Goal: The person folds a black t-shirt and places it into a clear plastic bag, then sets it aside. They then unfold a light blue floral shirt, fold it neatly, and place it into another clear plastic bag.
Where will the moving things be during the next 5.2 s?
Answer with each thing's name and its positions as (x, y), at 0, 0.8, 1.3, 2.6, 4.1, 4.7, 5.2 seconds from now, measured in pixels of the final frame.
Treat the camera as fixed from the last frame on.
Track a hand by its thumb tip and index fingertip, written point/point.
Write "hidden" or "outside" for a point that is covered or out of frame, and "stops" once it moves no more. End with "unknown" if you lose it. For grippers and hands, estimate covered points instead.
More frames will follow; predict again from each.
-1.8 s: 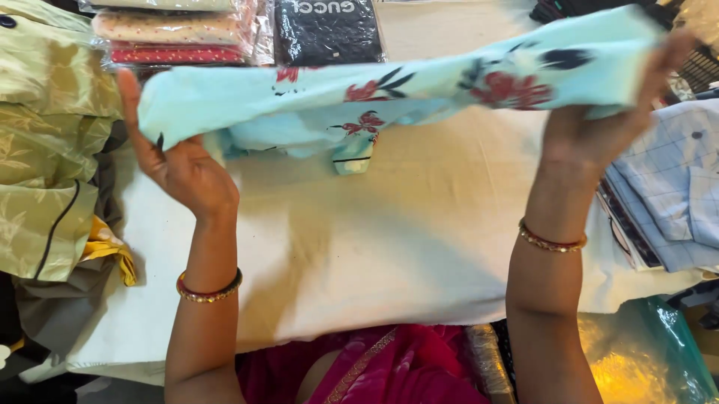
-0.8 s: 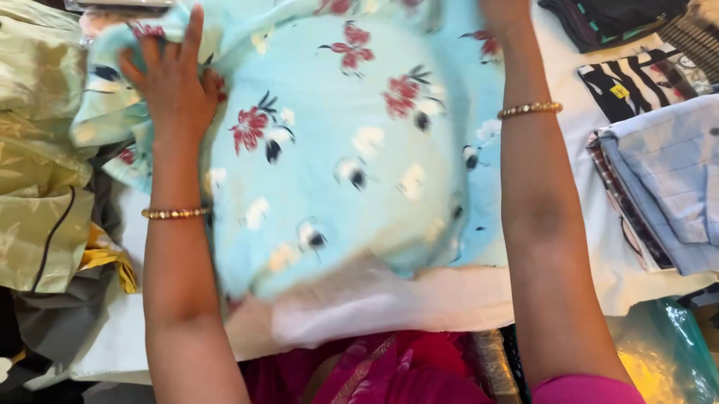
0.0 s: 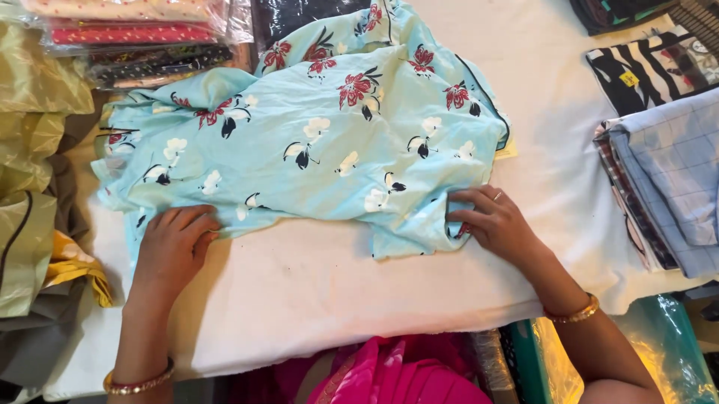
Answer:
light blue floral shirt: (320, 146) (326, 116) (312, 129) (311, 124) (333, 165) (338, 166) (333, 159)
left hand: (210, 236)/(212, 227) (183, 149)/(177, 124) (159, 186)/(130, 140) (112, 171)/(108, 154) (301, 232)/(307, 191) (358, 191)/(364, 136) (340, 198)/(356, 184)
right hand: (467, 223)/(453, 217) (467, 117)/(475, 97) (478, 149)/(471, 104) (498, 114)/(499, 86) (449, 122)/(467, 88) (384, 188)/(368, 169) (493, 108)/(492, 93)

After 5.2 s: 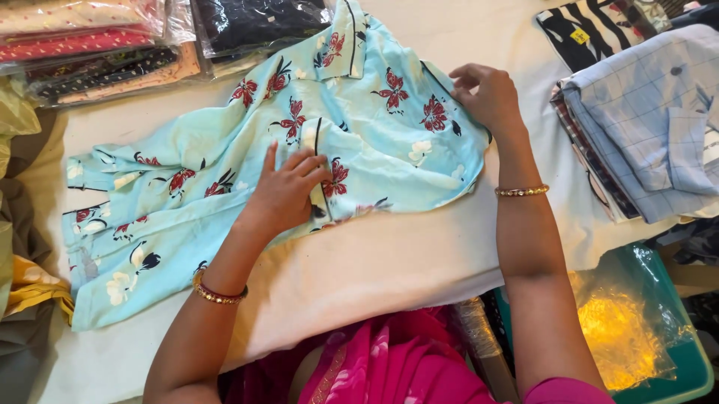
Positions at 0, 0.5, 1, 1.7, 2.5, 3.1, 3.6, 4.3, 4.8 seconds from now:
light blue floral shirt: (298, 157) (296, 159) (286, 155) (286, 151) (284, 166) (295, 176) (291, 169) (282, 163) (284, 171)
left hand: (308, 196)/(323, 180) (322, 188)/(325, 145) (200, 151)/(186, 117) (158, 119)/(130, 83) (50, 146)/(59, 136) (129, 159)/(110, 139) (128, 132)/(114, 114) (133, 176)/(138, 164) (99, 199)/(115, 180)
right hand: (452, 91)/(450, 77) (438, 100)/(441, 65) (444, 76)/(445, 49) (392, 47)/(397, 25) (474, 77)/(466, 62) (425, 102)/(427, 72) (430, 77)/(433, 58) (438, 126)/(434, 114) (459, 111)/(458, 113)

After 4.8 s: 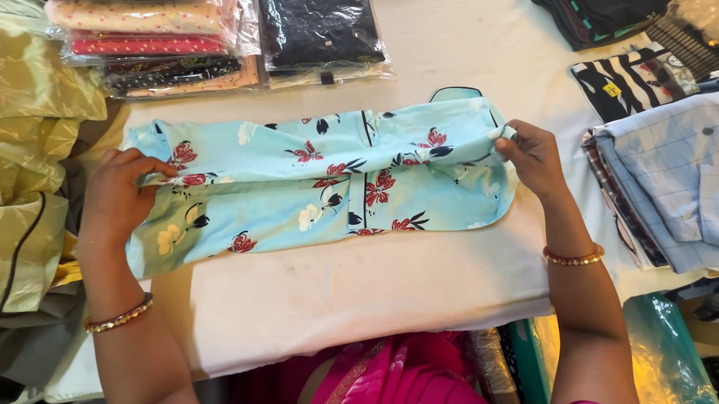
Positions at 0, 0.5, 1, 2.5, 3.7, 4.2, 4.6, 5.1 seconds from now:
left hand: (153, 186)/(170, 171) (226, 198)/(239, 171) (465, 187)/(450, 137) (347, 157)/(368, 132) (335, 174)/(331, 137) (171, 206)/(170, 187) (133, 214)/(143, 204) (151, 155)/(134, 154)
right hand: (496, 138)/(495, 140) (481, 146)/(466, 125) (482, 146)/(470, 133) (455, 145)/(458, 122) (373, 175)/(362, 139) stops

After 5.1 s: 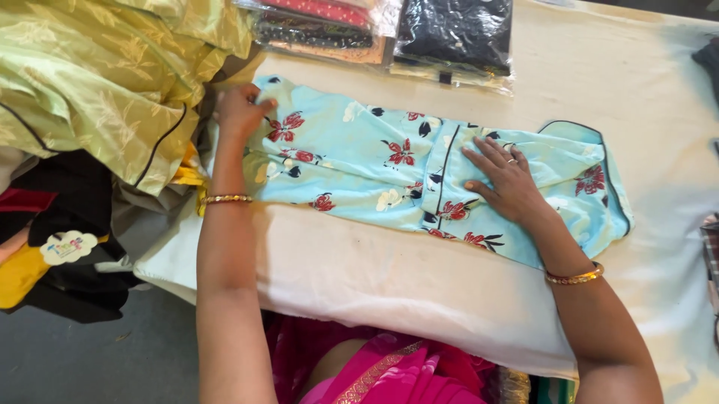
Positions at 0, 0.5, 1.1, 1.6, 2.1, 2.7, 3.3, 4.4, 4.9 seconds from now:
light blue floral shirt: (427, 171) (426, 176) (426, 173) (424, 176) (431, 168) (424, 165) (424, 168) (438, 174) (449, 189)
left hand: (271, 105)/(258, 99) (256, 76)/(245, 58) (265, 96)/(245, 85) (228, 141)/(222, 144) (255, 156)/(256, 126) (265, 147)/(258, 142) (252, 124)/(244, 117) (276, 112)/(251, 99) (315, 98)/(316, 88)
right hand: (465, 186)/(465, 150) (463, 189)/(462, 153) (463, 187)/(462, 152) (467, 182)/(462, 151) (287, 186)/(264, 157) (282, 164)/(274, 144) (280, 162)/(259, 138) (341, 96)/(330, 87) (431, 134)/(423, 128)

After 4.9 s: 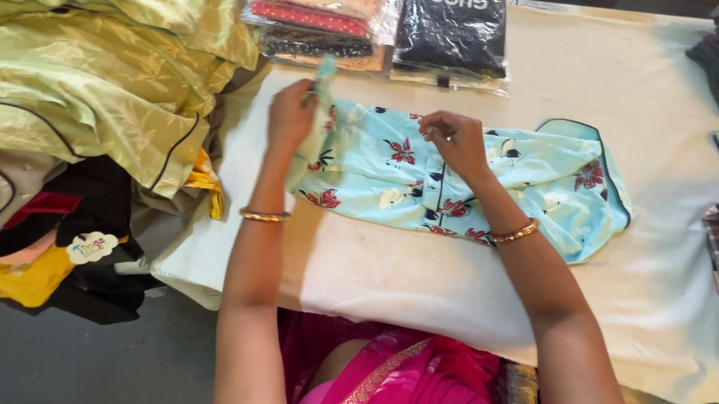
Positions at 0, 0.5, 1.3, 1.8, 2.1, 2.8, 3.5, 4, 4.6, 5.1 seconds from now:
light blue floral shirt: (449, 180) (456, 182) (467, 178) (461, 178) (467, 179) (467, 177) (508, 178) (507, 172) (458, 168) (454, 174)
left hand: (318, 98)/(319, 89) (344, 130)/(350, 118) (384, 142)/(378, 136) (380, 137)/(384, 124) (380, 156)/(386, 136) (358, 136)/(361, 128) (426, 134)/(417, 105) (424, 146)/(414, 119) (369, 147)/(367, 109) (422, 166)/(443, 125)
right hand: (429, 128)/(421, 122) (429, 132)/(422, 128) (415, 145)/(409, 140) (423, 145)/(414, 136) (406, 151)/(402, 133) (419, 141)/(413, 132) (479, 146)/(497, 117) (480, 152)/(495, 117) (462, 155)/(467, 126) (508, 189)/(507, 174)

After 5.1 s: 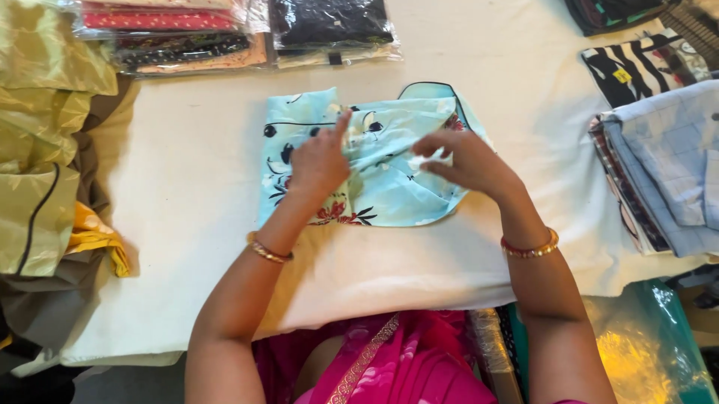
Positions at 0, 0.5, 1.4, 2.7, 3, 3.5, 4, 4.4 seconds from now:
light blue floral shirt: (371, 159) (380, 156) (377, 152) (382, 157) (391, 151) (397, 150) (413, 149) (415, 152)
left hand: (337, 160)/(346, 112) (304, 133)/(310, 93) (298, 133)/(305, 91) (290, 113)/(295, 105) (288, 111)/(296, 105) (299, 121)/(305, 114) (300, 128)/(305, 122) (334, 133)/(334, 116)
right hand: (422, 164)/(417, 149) (392, 159)/(399, 155) (402, 148)/(398, 142) (315, 138)/(328, 101) (364, 128)/(365, 95) (450, 115)/(452, 92) (474, 120)/(479, 105) (472, 154)/(490, 95)

